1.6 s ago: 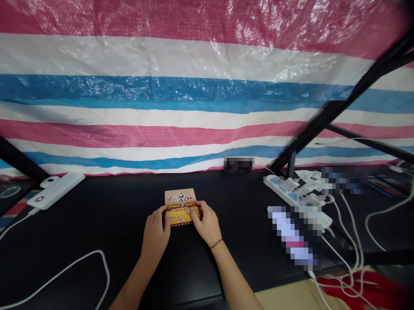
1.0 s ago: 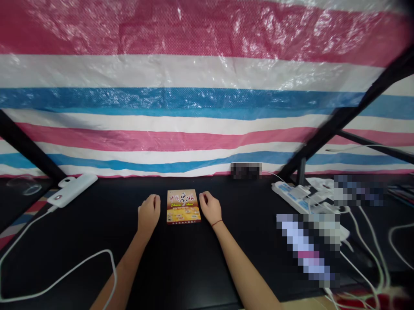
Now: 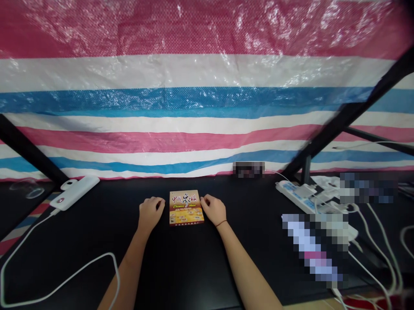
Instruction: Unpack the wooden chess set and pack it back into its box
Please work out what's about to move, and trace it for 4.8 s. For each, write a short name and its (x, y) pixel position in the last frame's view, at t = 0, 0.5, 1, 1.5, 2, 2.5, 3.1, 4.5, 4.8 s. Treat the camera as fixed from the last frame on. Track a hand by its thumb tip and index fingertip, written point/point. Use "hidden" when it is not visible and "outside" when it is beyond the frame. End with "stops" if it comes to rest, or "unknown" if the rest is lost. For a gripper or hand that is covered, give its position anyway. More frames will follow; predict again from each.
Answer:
yellow printed chess box lid: (186, 208) (186, 208) (186, 208) (186, 208) (189, 206) (155, 218) (141, 216) stops
chess box tray with pieces: hidden hidden hidden hidden (194, 222) (194, 222) (194, 222) (182, 215) (180, 217)
left hand: (162, 201)/(163, 204) (162, 202)/(164, 204) (162, 203)/(164, 204) (172, 204)/(174, 200) (176, 208)/(178, 205) (152, 195)/(154, 188) (170, 207)/(171, 202) (170, 200)/(168, 199) (169, 201)/(168, 202)
right hand: (202, 199)/(204, 206) (203, 201)/(205, 210) (202, 201)/(205, 210) (201, 199)/(199, 206) (202, 198)/(199, 195) (182, 204)/(176, 205) (205, 201)/(200, 204) (196, 206)/(190, 206) (195, 205)/(191, 204)

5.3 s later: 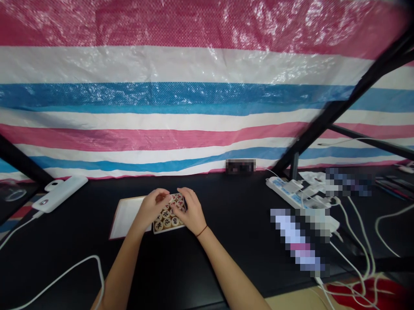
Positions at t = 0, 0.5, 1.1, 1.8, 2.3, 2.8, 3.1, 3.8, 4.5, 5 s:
round wooden chess piece: (169, 198) (200, 181) (198, 187) (200, 187) (200, 187) (200, 187) (200, 187) (200, 187) (200, 187) hidden
round wooden chess piece: hidden hidden hidden hidden hidden hidden hidden hidden (168, 198) (199, 184)
left hand: (169, 196)/(168, 194) (154, 194)/(156, 194) (157, 199)/(156, 201) (157, 200)/(157, 203) (158, 200)/(159, 202) (157, 200)/(156, 202) (158, 200)/(157, 202) (158, 200)/(160, 200) (167, 196)/(168, 197) (164, 195)/(165, 194)
right hand: (177, 203)/(176, 191) (199, 186)/(199, 181) (193, 192)/(191, 190) (184, 198)/(181, 198) (185, 198)/(181, 198) (185, 198)/(181, 199) (185, 198)/(181, 199) (186, 198)/(181, 199) (171, 206)/(169, 199) (199, 188)/(197, 184)

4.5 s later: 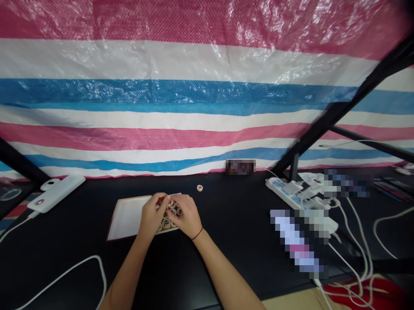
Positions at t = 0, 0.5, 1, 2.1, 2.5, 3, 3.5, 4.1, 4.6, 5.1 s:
round wooden chess piece: (168, 199) (199, 185) stops
left hand: (167, 197)/(167, 198) (163, 196)/(165, 195) (151, 200)/(153, 196) (155, 197)/(157, 196) (153, 198)/(157, 195) (155, 197)/(157, 196) (156, 195)/(158, 197) (158, 197)/(158, 198) (166, 197)/(165, 198) (172, 197)/(172, 196)
right hand: (170, 207)/(169, 200) (199, 189)/(197, 185) (200, 191)/(199, 187) (199, 190)/(199, 185) (200, 190)/(199, 186) (199, 190)/(200, 185) (199, 189)/(200, 185) (199, 189)/(200, 184) (183, 196)/(183, 193) (176, 203)/(174, 196)

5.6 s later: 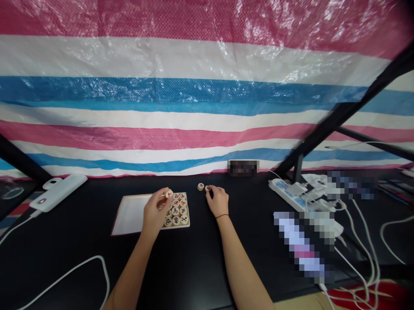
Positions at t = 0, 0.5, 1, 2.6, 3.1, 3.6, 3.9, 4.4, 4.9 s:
round wooden chess piece: (169, 193) (181, 200) (207, 187) stops
round wooden chess piece: hidden hidden hidden hidden hidden hidden (180, 198) (215, 188) (212, 187)
round wooden chess piece: hidden hidden hidden hidden hidden hidden (178, 195) (164, 190) (183, 199)
left hand: (171, 198)/(168, 190) (177, 205)/(180, 198) (176, 204)/(180, 198) (171, 202)/(176, 200) (172, 193)/(168, 199) (174, 196)/(173, 198) (177, 194)/(177, 192) (169, 192)/(165, 185) (181, 204)/(185, 195)
right hand: (208, 190)/(206, 188) (179, 204)/(178, 200) (208, 189)/(208, 186) unknown

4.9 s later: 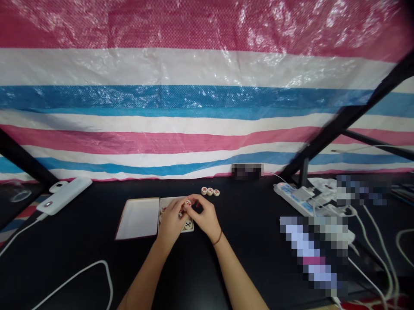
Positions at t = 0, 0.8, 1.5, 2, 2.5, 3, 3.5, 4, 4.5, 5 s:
round wooden chess piece: (188, 203) (216, 191) stops
round wooden chess piece: hidden hidden hidden hidden (190, 199) (230, 190) (225, 193) (225, 193) hidden hidden
round wooden chess piece: hidden hidden hidden hidden (188, 198) (180, 197) (191, 206) (228, 190) (225, 191) (222, 192)
left hand: (186, 208)/(190, 199) (187, 207)/(191, 200) (186, 207)/(191, 202) (184, 200)/(182, 204) (189, 201)/(187, 199) (181, 199)/(180, 193) (192, 208)/(193, 201) (190, 207)/(194, 201) (190, 208)/(196, 205) (191, 209)/(196, 206)
right hand: (187, 207)/(187, 200) (211, 194)/(217, 187) (216, 194)/(218, 189) (193, 202)/(191, 202) (193, 204)/(192, 194) (229, 191)/(230, 187) (199, 205)/(198, 200) (227, 191)/(228, 189) (224, 194)/(224, 190) (222, 195)/(222, 191)

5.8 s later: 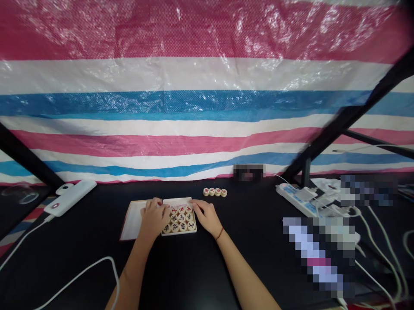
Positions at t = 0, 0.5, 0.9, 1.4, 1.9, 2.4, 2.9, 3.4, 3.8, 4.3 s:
round wooden chess piece: hidden hidden hidden (182, 202) (209, 199) stops
left hand: (166, 208)/(169, 210) (167, 212)/(170, 212) (171, 212)/(173, 210) (179, 205)/(181, 198) (168, 203)/(171, 200) (169, 206)/(176, 204) (170, 207)/(177, 205) (166, 208)/(174, 204) stops
right hand: (194, 204)/(188, 203) (194, 204)/(189, 205) (193, 205)/(189, 206) (187, 212)/(187, 201) (206, 200)/(204, 194) (208, 203)/(206, 202) (209, 203)/(206, 200) stops

